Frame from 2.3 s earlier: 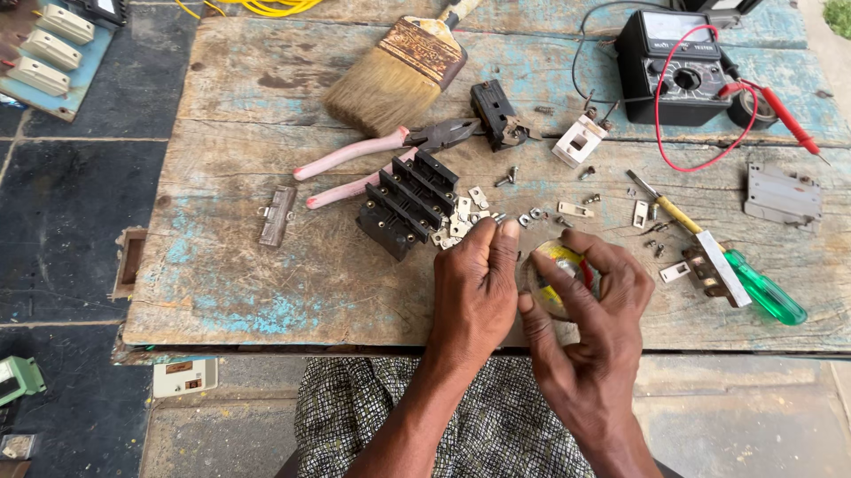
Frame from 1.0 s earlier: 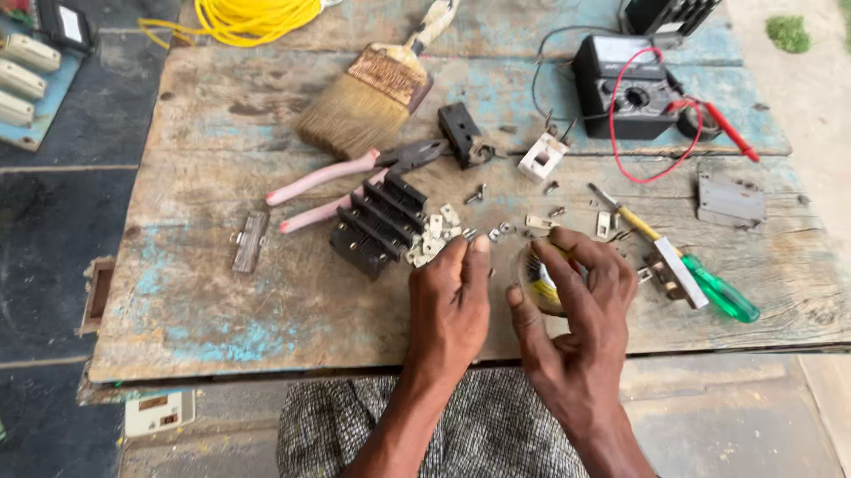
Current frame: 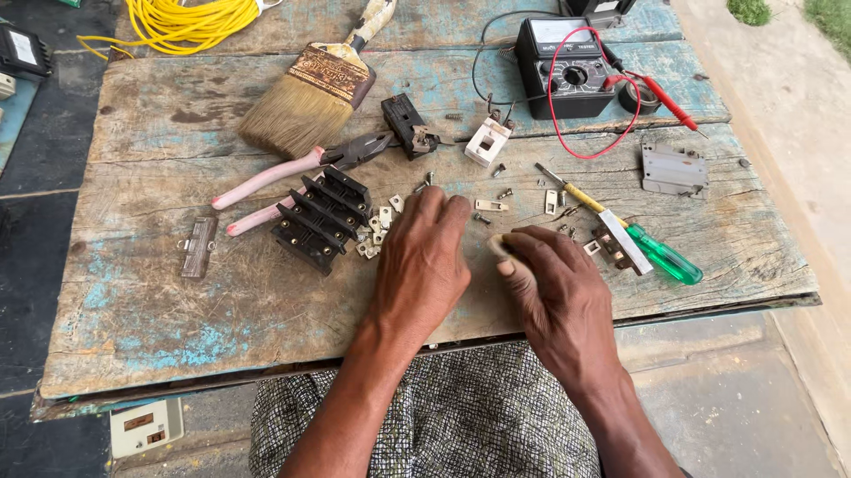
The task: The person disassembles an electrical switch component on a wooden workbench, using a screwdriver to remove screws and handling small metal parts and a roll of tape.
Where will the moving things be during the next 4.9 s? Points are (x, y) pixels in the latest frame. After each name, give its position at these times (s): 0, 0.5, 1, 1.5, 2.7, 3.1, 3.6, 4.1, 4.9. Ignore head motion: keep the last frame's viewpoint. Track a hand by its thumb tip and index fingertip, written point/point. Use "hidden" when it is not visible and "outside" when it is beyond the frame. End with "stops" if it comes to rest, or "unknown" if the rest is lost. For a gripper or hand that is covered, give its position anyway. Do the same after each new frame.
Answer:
round abrasive disc with yellow label: (505, 248) (492, 229) (499, 259) (481, 263) (459, 259) stops
green-handled screwdriver: (625, 228) (625, 228) (625, 228) (625, 228) (625, 228) (601, 216) (637, 189) (576, 228) (474, 146)
white ceramic switch block: (488, 141) (488, 141) (488, 141) (488, 141) (449, 210) (434, 257) (463, 248) (456, 261) (401, 284)
grey terminal strip with studs: (622, 243) (622, 243) (615, 237) (563, 245) hidden (543, 242) stops
left hand: (453, 235)/(462, 211) (473, 247)/(470, 210) (486, 256)/(490, 208) (463, 263)/(475, 218) (440, 237)/(400, 190) (435, 261)/(416, 206) (460, 257)/(466, 222) (460, 287)/(450, 200) (416, 307)/(389, 231)
right hand: (500, 264)/(509, 239) (491, 238)/(508, 222) (609, 249)/(634, 229) (556, 253)/(569, 237) (457, 236)/(495, 197) (575, 201)/(581, 187) (636, 197)/(646, 203) (586, 250)/(561, 190) (490, 153)/(478, 163)

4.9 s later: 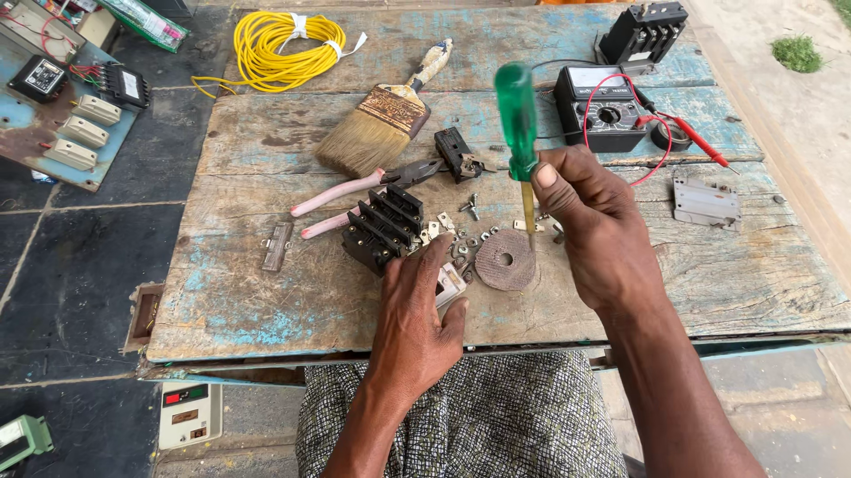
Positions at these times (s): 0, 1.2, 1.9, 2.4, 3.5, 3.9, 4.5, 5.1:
green-handled screwdriver: (523, 162) (494, 171) (490, 177) (489, 179) (478, 192) (478, 193) (463, 186) (474, 193)
white ceramic switch block: (448, 284) (453, 273) (453, 271) (454, 271) stops
left hand: (460, 306)/(442, 235) (447, 276)/(458, 230) (448, 275)/(459, 231) (448, 274)/(460, 230) (465, 294)/(462, 235) (466, 294)/(463, 233) (462, 294)/(462, 235) (463, 295)/(463, 240)
right hand: (535, 168)/(524, 177) (562, 112)/(489, 169) (580, 114)/(490, 171) (576, 126)/(489, 181) (564, 118)/(501, 158) (556, 118)/(499, 161) (519, 95)/(478, 165) (532, 104)/(495, 154)

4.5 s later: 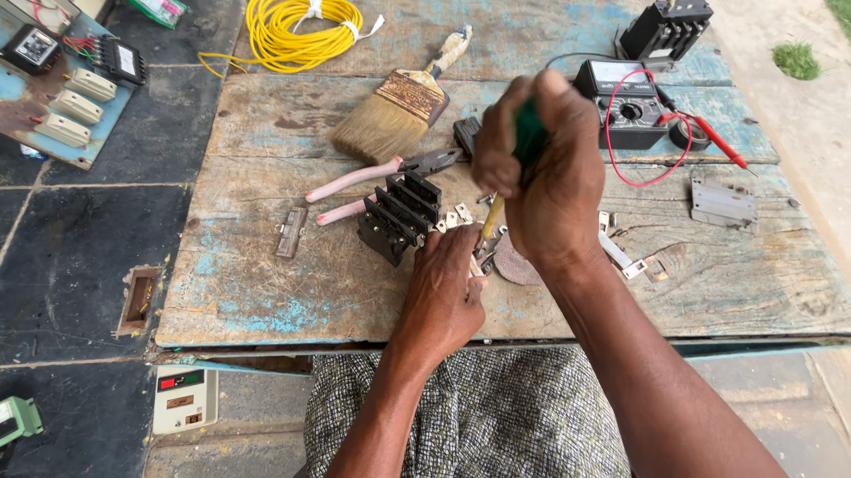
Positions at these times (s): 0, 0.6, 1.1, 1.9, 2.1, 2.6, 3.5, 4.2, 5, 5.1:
green-handled screwdriver: (509, 175) (519, 185) (514, 192) (519, 190) (514, 183) (542, 186) (563, 201) (557, 200) (527, 217) (530, 218)
left hand: (476, 287)/(478, 227) (477, 288)/(479, 232) (480, 284)/(477, 226) (479, 287)/(479, 229) (481, 286)/(476, 229) (479, 289)/(481, 234) (489, 283)/(488, 249) (487, 282)/(490, 253) (480, 283)/(483, 260) (484, 281)/(484, 261)
right hand: (567, 83)/(514, 155) (580, 92)/(532, 145) (535, 82)/(519, 175) (580, 64)/(526, 132) (566, 58)/(531, 132) (649, 21)/(576, 141) (683, 71)/(619, 137) (663, 71)/(610, 124) (580, 114)/(537, 166) (550, 122)/(537, 218)

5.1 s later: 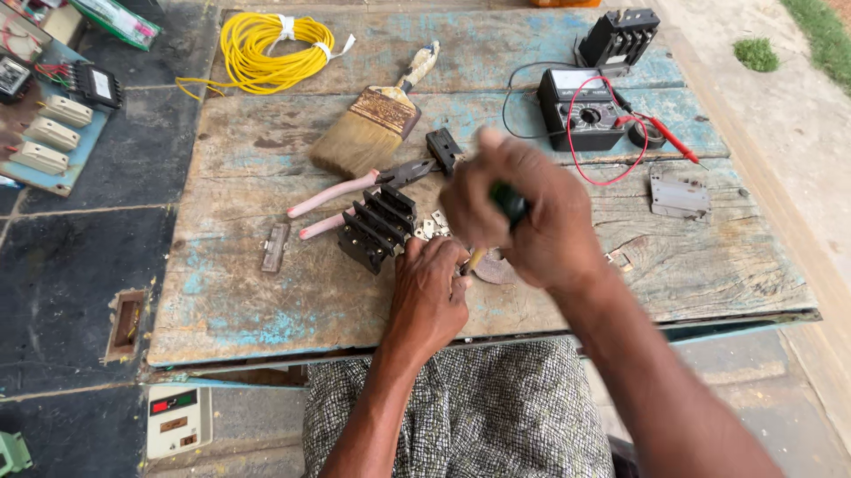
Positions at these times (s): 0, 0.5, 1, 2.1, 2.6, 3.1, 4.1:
round abrasive disc with yellow label: (495, 267) (495, 267) (495, 267) (495, 267) (495, 267) (512, 256) (527, 255)
green-handled screwdriver: (495, 223) (495, 214) (491, 228) hidden (623, 218) stops
left hand: (466, 284)/(464, 265) (463, 289)/(466, 260) (464, 288)/(465, 258) (468, 271)/(471, 255) (472, 261)/(479, 243) (481, 259)/(491, 216) (473, 300)/(458, 265)
right hand: (507, 135)/(503, 223) (542, 112)/(487, 174) (532, 108)/(496, 177) (582, 86)/(584, 141) (550, 187)/(568, 184) (513, 275)/(517, 225) (531, 244)/(537, 227)

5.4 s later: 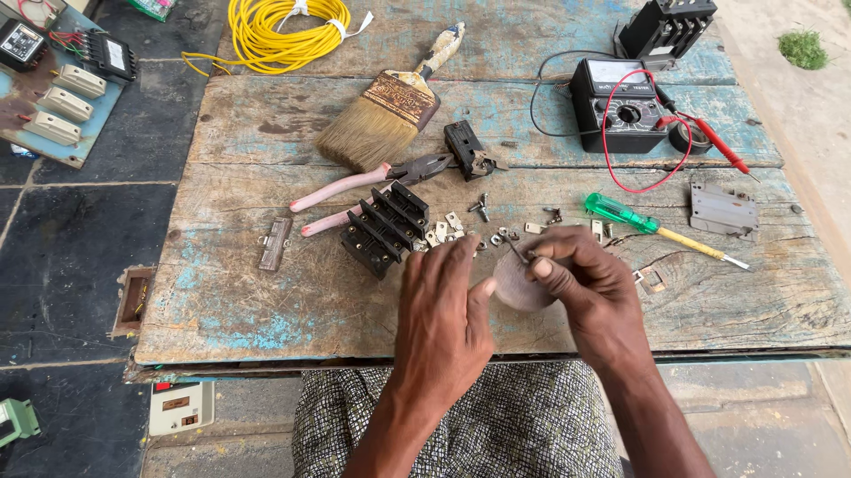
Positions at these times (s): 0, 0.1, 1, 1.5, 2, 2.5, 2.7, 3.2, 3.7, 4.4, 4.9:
round abrasive disc with yellow label: (524, 278) (515, 293) (529, 271) (541, 272) (533, 296) (509, 311) (513, 305) (543, 311) (539, 307) (532, 314) (534, 318)
bent metal contact wire: (515, 250) (503, 256) (509, 282) (495, 294) (498, 308) (485, 306) (488, 306) (496, 314) (490, 315) stops
left hand: (486, 279)/(472, 238) (496, 270)/(488, 244) (484, 293)/(503, 255) (484, 271)/(491, 278) (501, 277)/(506, 274) (497, 273)/(498, 274) (500, 273)/(501, 273) (506, 282)/(504, 278) (501, 280)/(499, 282) stops
right hand: (537, 269)/(534, 260) (527, 279)/(522, 272) (521, 278)/(520, 264) (545, 270)/(579, 218) (524, 296)/(537, 294) (509, 315)/(517, 291) (496, 343)/(518, 284) (514, 338)/(533, 280) (512, 322)/(527, 277) (508, 332)/(524, 284) (509, 338)/(527, 287)

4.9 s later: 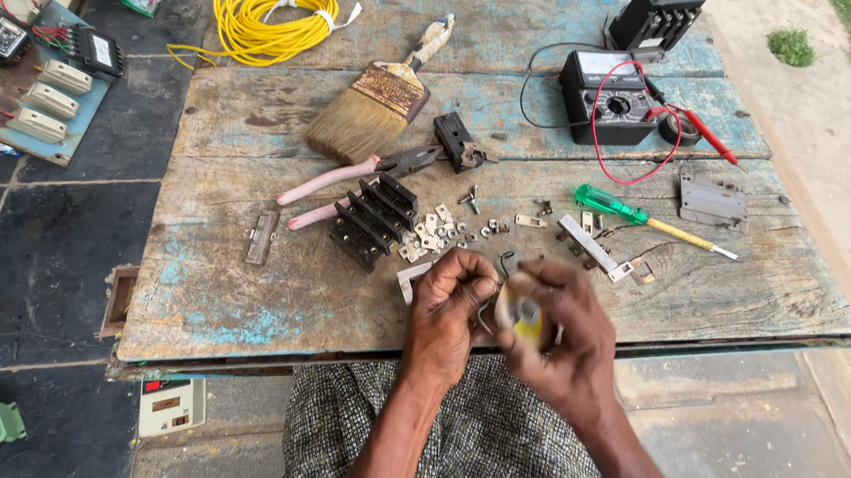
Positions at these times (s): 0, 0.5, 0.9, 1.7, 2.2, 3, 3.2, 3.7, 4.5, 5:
round abrasive disc with yellow label: (525, 313) (526, 307) (521, 327) (559, 311) (534, 308) (532, 302) (531, 302) (517, 320) (519, 319) (533, 302)
bent metal contact wire: (480, 313) (486, 314) (484, 319) (497, 296) (496, 309) (496, 312) (496, 314) (494, 311) stops
right hand: (500, 334)/(519, 283) (505, 318)/(518, 278) (501, 329)/(516, 284) (541, 338)/(553, 279) (503, 329)/(533, 268) (507, 327)/(530, 269) (505, 329)/(529, 272) (487, 348)/(515, 286) (487, 343)/(516, 286) (502, 322)/(528, 268)

